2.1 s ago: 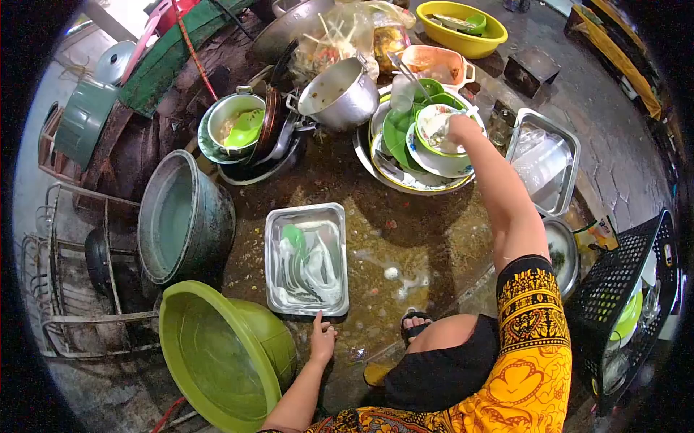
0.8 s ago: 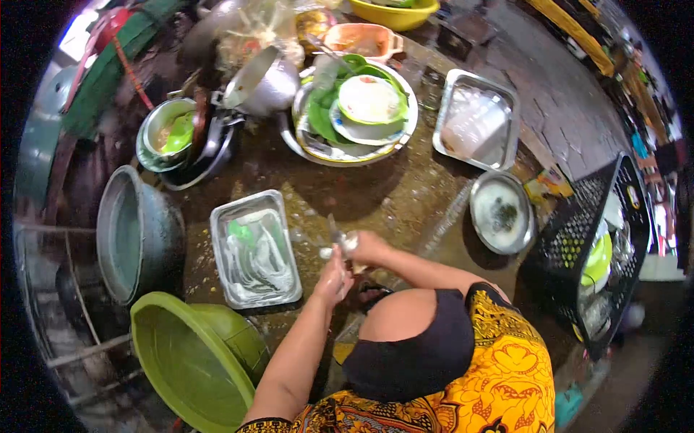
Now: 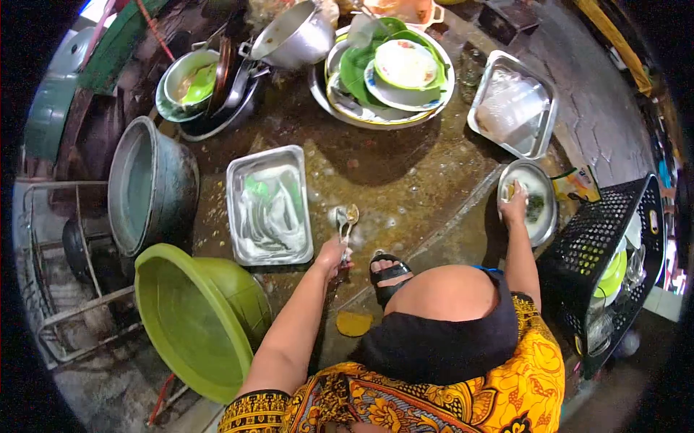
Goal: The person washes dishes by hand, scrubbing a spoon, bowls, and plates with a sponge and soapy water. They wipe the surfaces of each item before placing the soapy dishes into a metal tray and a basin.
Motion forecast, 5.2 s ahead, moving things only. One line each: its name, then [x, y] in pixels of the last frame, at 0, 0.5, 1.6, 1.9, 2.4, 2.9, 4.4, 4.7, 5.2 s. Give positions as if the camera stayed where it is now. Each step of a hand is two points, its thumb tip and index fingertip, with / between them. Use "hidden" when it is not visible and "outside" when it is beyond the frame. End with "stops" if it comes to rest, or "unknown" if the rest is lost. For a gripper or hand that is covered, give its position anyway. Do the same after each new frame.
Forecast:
yellow soapy sponge: [510, 191] [372, 221] [377, 214] [373, 213] [368, 210] [350, 215] [389, 99] [385, 102] [418, 57]
bunch of metal spoons: [346, 223] [351, 231] [346, 231] [346, 230] [344, 228] [336, 231] [267, 229] [271, 226] [276, 221]
left hand: [346, 241]/[349, 242] [356, 244]/[356, 249] [349, 247]/[347, 246] [348, 248]/[346, 244] [350, 251]/[347, 249] [353, 240]/[356, 244] [285, 258]/[279, 252] [298, 257]/[292, 246] [310, 267]/[305, 253]
right hand: [505, 199]/[517, 180] [379, 233]/[375, 213] [378, 230]/[373, 226] [377, 221]/[373, 219] [379, 219]/[376, 214] [358, 235]/[356, 218] [389, 110]/[396, 93] [389, 112]/[387, 101] [415, 60]/[432, 50]

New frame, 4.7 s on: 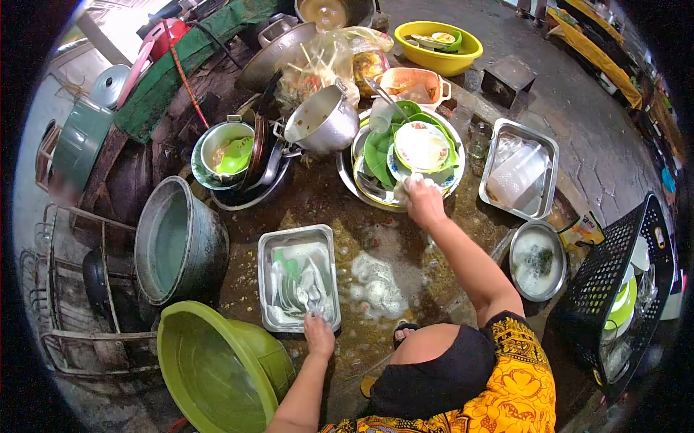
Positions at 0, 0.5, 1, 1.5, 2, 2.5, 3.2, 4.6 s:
yellow soapy sponge: [407, 187] [432, 141] [424, 148] [437, 145] [426, 132] [460, 154] [447, 179] [377, 271]
small white floral bowl: [421, 144] [418, 144] [412, 141] [426, 144] [436, 136] [440, 149] [427, 159] [370, 296]
left hand: [327, 326]/[321, 316] [339, 335]/[334, 323] [338, 334]/[334, 323] [345, 330]/[341, 319] [358, 315]/[357, 300] [407, 241]/[402, 229] [418, 186]/[406, 177] [348, 288]/[349, 290]
right hand: [410, 196]/[408, 186] [430, 145]/[444, 133] [421, 142]/[425, 145] [443, 141]/[452, 140] [433, 133]/[436, 131] [465, 150]/[472, 149] [456, 174]/[456, 168] [382, 292]/[375, 270]

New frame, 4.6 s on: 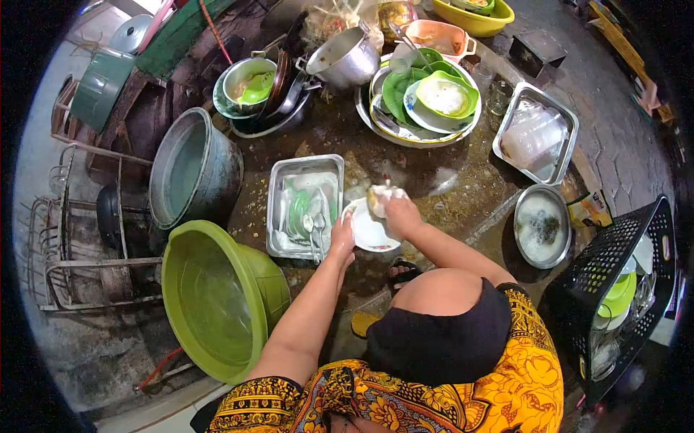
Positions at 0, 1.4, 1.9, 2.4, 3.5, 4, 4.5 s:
yellow soapy sponge: [381, 199] [378, 215] [397, 200] [423, 172] [447, 178] [449, 217] [479, 169]
small white floral bowl: [372, 225] [380, 248] [375, 231] [322, 211] [313, 218] stops
large metal basin of dishes: [419, 100] [419, 100] [419, 100] [419, 100] [422, 115] [425, 143] [428, 142]
left hand: [350, 212]/[352, 215] [361, 227]/[363, 223] [362, 232]/[362, 224] [309, 222]/[309, 219] [295, 225]/[282, 208] [310, 231]/[301, 212] [329, 233]/[326, 215]
right hand: [383, 221]/[379, 199] [379, 228]/[377, 214] [398, 197]/[385, 200] [430, 163]/[424, 159] [457, 163]/[444, 162] [452, 205]/[445, 199] [477, 171]/[473, 152]

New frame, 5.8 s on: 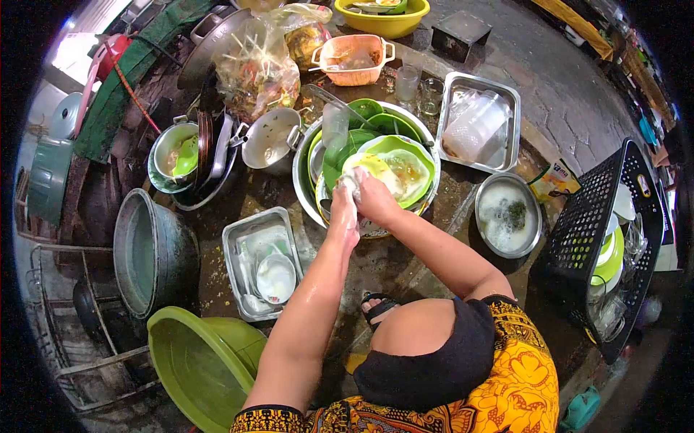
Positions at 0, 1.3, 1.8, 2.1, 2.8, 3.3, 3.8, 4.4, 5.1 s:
yellow soapy sponge: [354, 184] [321, 246] [334, 218] [343, 224] [380, 192] [368, 167] [298, 253] [252, 291] [199, 316]
small lime green bowl: [368, 176] [322, 238] [327, 250] [325, 250] [277, 283] [266, 268] stops
green scalloped bowl: [402, 172] [402, 172] [402, 172] [402, 172] [388, 171] [350, 180] [307, 229] [277, 296] [204, 324]
left hand: [347, 180]/[355, 179] [300, 241]/[304, 229] [307, 249]/[303, 234] [298, 250]/[291, 237] [274, 302]/[273, 298] [287, 271]/[269, 251] [291, 255]/[284, 242] [244, 301]/[253, 282] [198, 329]/[207, 303]
right hand: [352, 189]/[356, 174] [325, 254]/[313, 240] [326, 232]/[325, 213] [345, 229]/[344, 220] [395, 201]/[390, 184] [357, 186]/[363, 167] [303, 265]/[296, 241] [256, 305]/[247, 291] [212, 326]/[205, 316]

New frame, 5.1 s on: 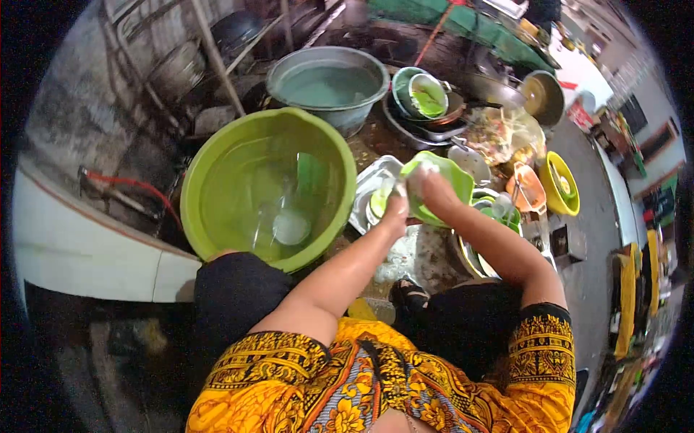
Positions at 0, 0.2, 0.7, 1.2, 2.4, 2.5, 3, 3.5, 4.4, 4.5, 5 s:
yellow soapy sponge: [421, 178] [407, 188] [402, 202] [430, 179] [411, 173] [407, 172] [505, 191] [486, 252] [488, 234] [479, 238] [477, 225]
green scalloped bowl: [438, 187] [415, 178] [409, 188] [385, 192] [380, 170] [392, 175] [448, 178] [442, 195] [524, 220] stops
white plate with blue flowers: [496, 251] [496, 251] [496, 251] [496, 251] [496, 251] [496, 251] [496, 251] [496, 250] [482, 239] [479, 242] [473, 237]
left hand: [402, 177]/[418, 178] [391, 175]/[404, 177] [394, 184]/[408, 185] [379, 185]/[399, 187] [377, 158]/[396, 156] [386, 165]/[404, 162] [409, 193]/[414, 194] [393, 220]/[391, 223] [486, 225]/[489, 230] [482, 224]/[484, 227] [478, 215]/[477, 215]
right hand: [419, 190]/[421, 182] [399, 201]/[403, 187] [397, 213]/[402, 192] [420, 187]/[416, 171] [400, 183]/[400, 163] [398, 187]/[399, 166] [499, 180]/[502, 181] [480, 262]/[490, 250] [482, 244]/[491, 235] [475, 248]/[484, 238] [476, 234]/[477, 224]

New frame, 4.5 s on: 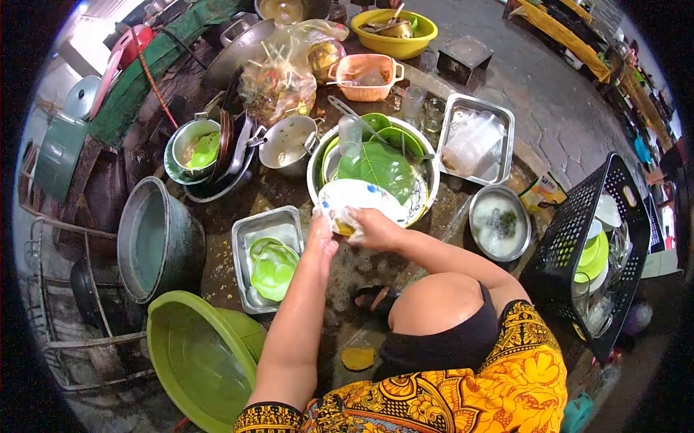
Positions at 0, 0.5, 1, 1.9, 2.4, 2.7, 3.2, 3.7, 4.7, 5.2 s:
yellow soapy sponge: [344, 224] [330, 212] [306, 225] [336, 228] [310, 215] [328, 226] [330, 214] [339, 224] [351, 203] [335, 210]
white plate with blue flowers: [361, 207] [349, 214] [350, 222] [312, 217] [325, 220] [304, 223] [307, 229] [289, 207] [309, 205] [317, 211]
left hand: [335, 200]/[343, 197] [313, 211]/[317, 205] [293, 221]/[309, 213] [284, 225]/[282, 215] [283, 225]/[288, 216] [263, 231]/[270, 221] [274, 234]/[277, 225] [267, 229]/[258, 220] [279, 222]/[275, 214] [258, 220]/[278, 207]
right hand: [352, 238]/[349, 216] [339, 221]/[330, 209] [317, 246]/[311, 227] [343, 243]/[335, 226] [319, 229]/[316, 219] [343, 236]/[332, 223] [342, 230]/[329, 219] [329, 221]/[325, 219] [339, 206]/[336, 181] [348, 217]/[334, 207]

